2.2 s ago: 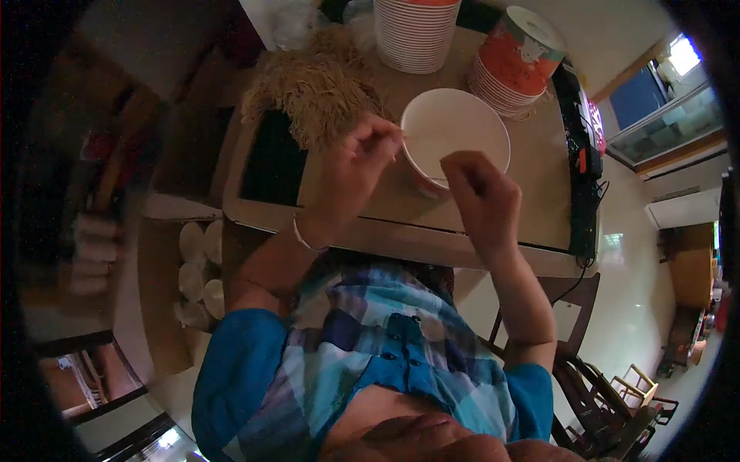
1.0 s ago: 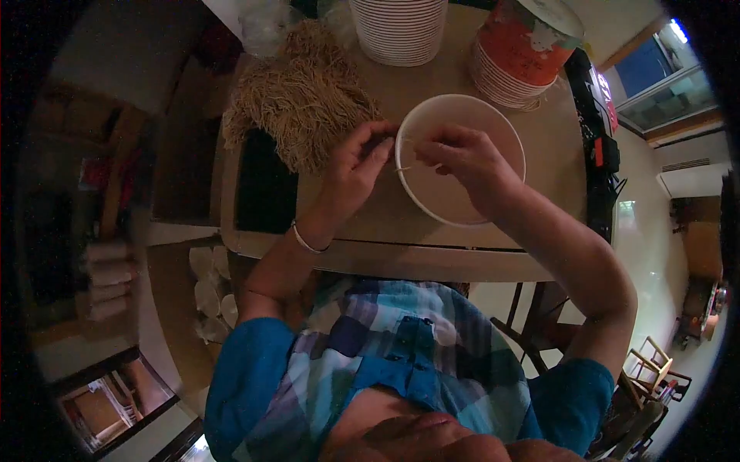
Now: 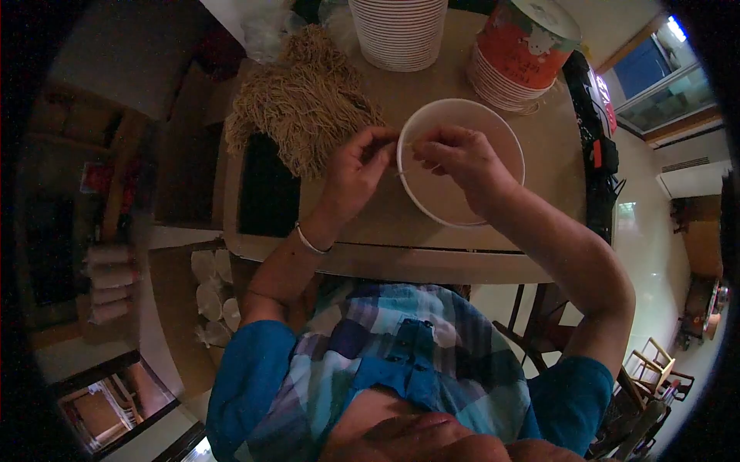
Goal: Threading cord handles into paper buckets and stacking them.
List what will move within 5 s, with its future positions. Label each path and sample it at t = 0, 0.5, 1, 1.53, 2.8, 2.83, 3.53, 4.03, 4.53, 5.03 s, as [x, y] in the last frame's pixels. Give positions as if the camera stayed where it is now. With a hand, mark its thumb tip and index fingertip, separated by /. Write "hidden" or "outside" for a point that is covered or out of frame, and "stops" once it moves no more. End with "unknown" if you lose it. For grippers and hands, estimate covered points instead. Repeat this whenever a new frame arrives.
tan cord handle: [413, 146] [413, 144] [411, 150] [407, 152] [405, 151] [406, 152] [407, 152] [418, 144] [421, 128] [437, 198]
left hand: [391, 147]/[398, 136] [389, 147]/[398, 136] [390, 148]/[395, 138] [393, 149]/[397, 140] [376, 148]/[375, 151] [376, 149]/[375, 152] [391, 161]/[390, 161] [391, 172]/[388, 169] [408, 123]/[411, 123] [428, 119]/[427, 118]
right hand: [423, 146]/[417, 150] [421, 147]/[418, 152] [416, 148]/[415, 154] [409, 146]/[407, 151] [434, 140]/[430, 143] [434, 141]/[430, 143] [439, 135]/[425, 138] [429, 141]/[426, 142] [428, 153]/[417, 132] [443, 161]/[416, 133]

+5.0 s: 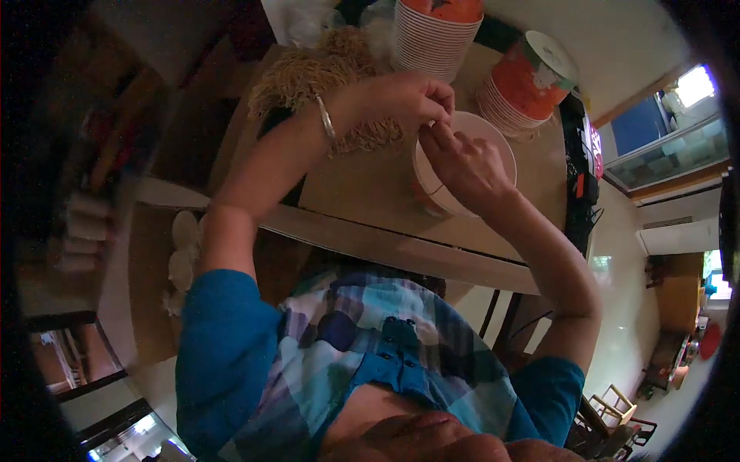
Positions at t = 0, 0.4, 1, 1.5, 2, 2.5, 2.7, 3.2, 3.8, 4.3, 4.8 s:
tan cord handle: [437, 188] [438, 187] [427, 142] [431, 145] [431, 144] [429, 144] [429, 145] [430, 141] [428, 139] [428, 137] [433, 134]
left hand: [443, 120]/[441, 120] [451, 119]/[447, 122] [419, 151]/[416, 144] [428, 161]/[420, 153] [411, 156]/[411, 155] [409, 146]/[415, 140] [417, 145]/[421, 139] [419, 138]/[422, 131] [420, 141]/[420, 134] [417, 137]/[418, 133] [417, 138]/[431, 124]
right hand: [447, 159]/[430, 130] [444, 149]/[442, 137] [449, 139]/[438, 146] [442, 140]/[435, 147] [444, 142]/[437, 148] [442, 143]/[434, 147] [440, 143]/[433, 149] [437, 138]/[435, 140] stops

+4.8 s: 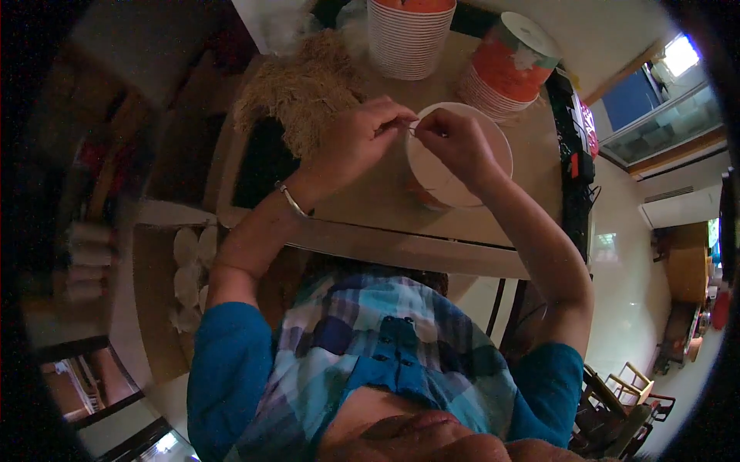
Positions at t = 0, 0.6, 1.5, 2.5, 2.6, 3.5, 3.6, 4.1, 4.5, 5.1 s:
left hand: [398, 134]/[410, 119] [405, 132]/[406, 118] [403, 136]/[402, 130] [408, 137]/[407, 127] stops

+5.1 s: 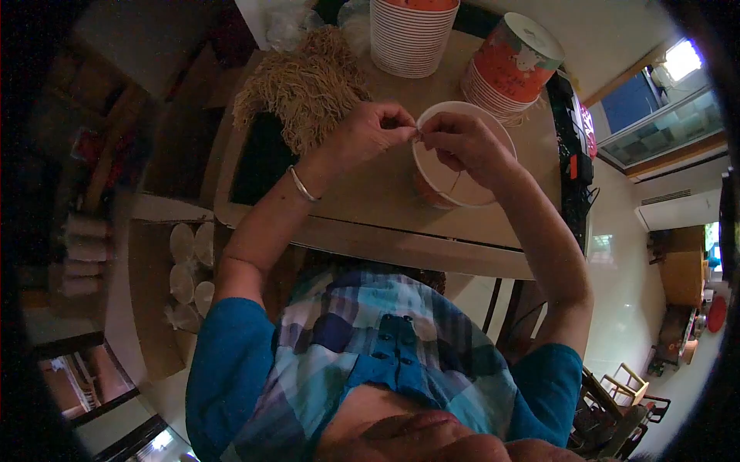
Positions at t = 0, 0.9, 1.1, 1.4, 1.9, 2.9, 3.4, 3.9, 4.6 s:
tan cord handle: [420, 135] [453, 179] [454, 179] [452, 180] [425, 132] [420, 131] [422, 131] stops
left hand: [410, 134]/[410, 131] [411, 133]/[411, 131] [411, 133]/[412, 131] [413, 133]/[417, 128] [414, 136]/[415, 133] [401, 146]/[400, 138] [409, 139]/[410, 129] [418, 139]/[421, 131] [411, 148]/[410, 142]
right hand: [428, 140]/[423, 140] [423, 136]/[423, 135] [425, 132]/[422, 133] [426, 128]/[425, 129] [427, 125]/[426, 125] [424, 126]/[426, 125] [424, 124]/[428, 125] [423, 124]/[424, 118] [432, 111]/[429, 98]

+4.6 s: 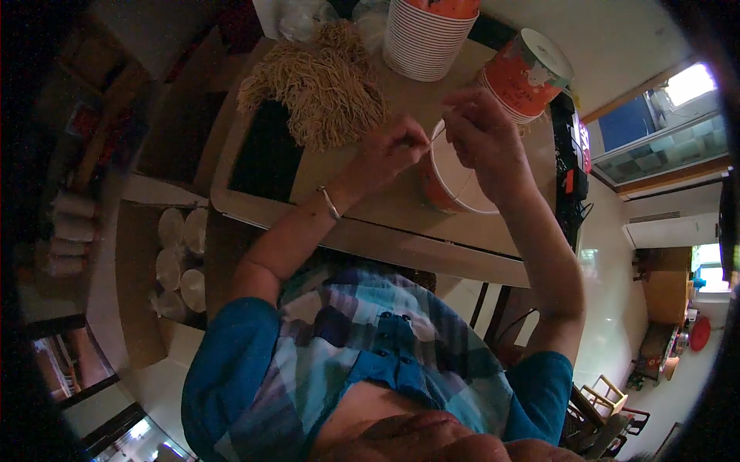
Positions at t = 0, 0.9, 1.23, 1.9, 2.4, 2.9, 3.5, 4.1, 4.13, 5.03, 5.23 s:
orange paper bucket with white interior: [474, 163] [476, 165] [476, 165] [478, 166] [476, 164] [471, 158] [469, 173] [470, 183] stops
tan cord handle: [439, 134] [454, 174] [454, 177] [457, 181] [469, 160] [482, 177] [494, 191] [462, 224] [462, 224] [487, 200] [485, 204]
left hand: [421, 151]/[421, 145] [426, 147]/[428, 133] [421, 149]/[423, 144] [418, 154]/[422, 144] [431, 155]/[436, 150] [435, 169]/[435, 164] [452, 218]/[448, 212] [459, 187]/[459, 173] [455, 167]/[455, 149] [479, 137]/[466, 152] [469, 124]/[456, 132]
right hand: [449, 118]/[448, 105] [446, 117]/[445, 109] [445, 119]/[444, 111] [449, 121]/[446, 117] [490, 165]/[479, 156] [566, 172]/[564, 166] [589, 121]/[573, 111] [548, 111]/[536, 95] [536, 119]/[525, 103] [498, 154]/[494, 143] [503, 158]/[504, 156]

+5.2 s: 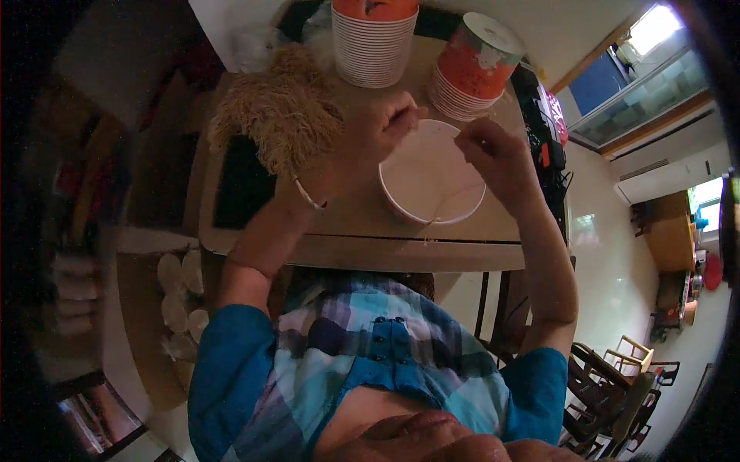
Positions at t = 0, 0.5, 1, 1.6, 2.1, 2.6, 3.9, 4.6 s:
orange paper bucket with white interior: [434, 172] [439, 172] [446, 186] stops
tan cord handle: [454, 193] [457, 195] [447, 212] [424, 174] [419, 165] [419, 163] [411, 161] [404, 159]
left hand: [421, 117]/[412, 128] [411, 134]/[402, 127] [404, 163]/[394, 168] [404, 171]/[395, 176] [399, 168]/[393, 173] [398, 169]/[394, 173] [396, 160]/[400, 153] [390, 156]/[398, 150]
right hand: [462, 143]/[464, 140] [456, 143]/[452, 146] [435, 158]/[432, 162] [428, 167]/[425, 175] [429, 166]/[426, 174] [426, 164]/[425, 171] [417, 159]/[415, 166] [412, 153]/[407, 162]

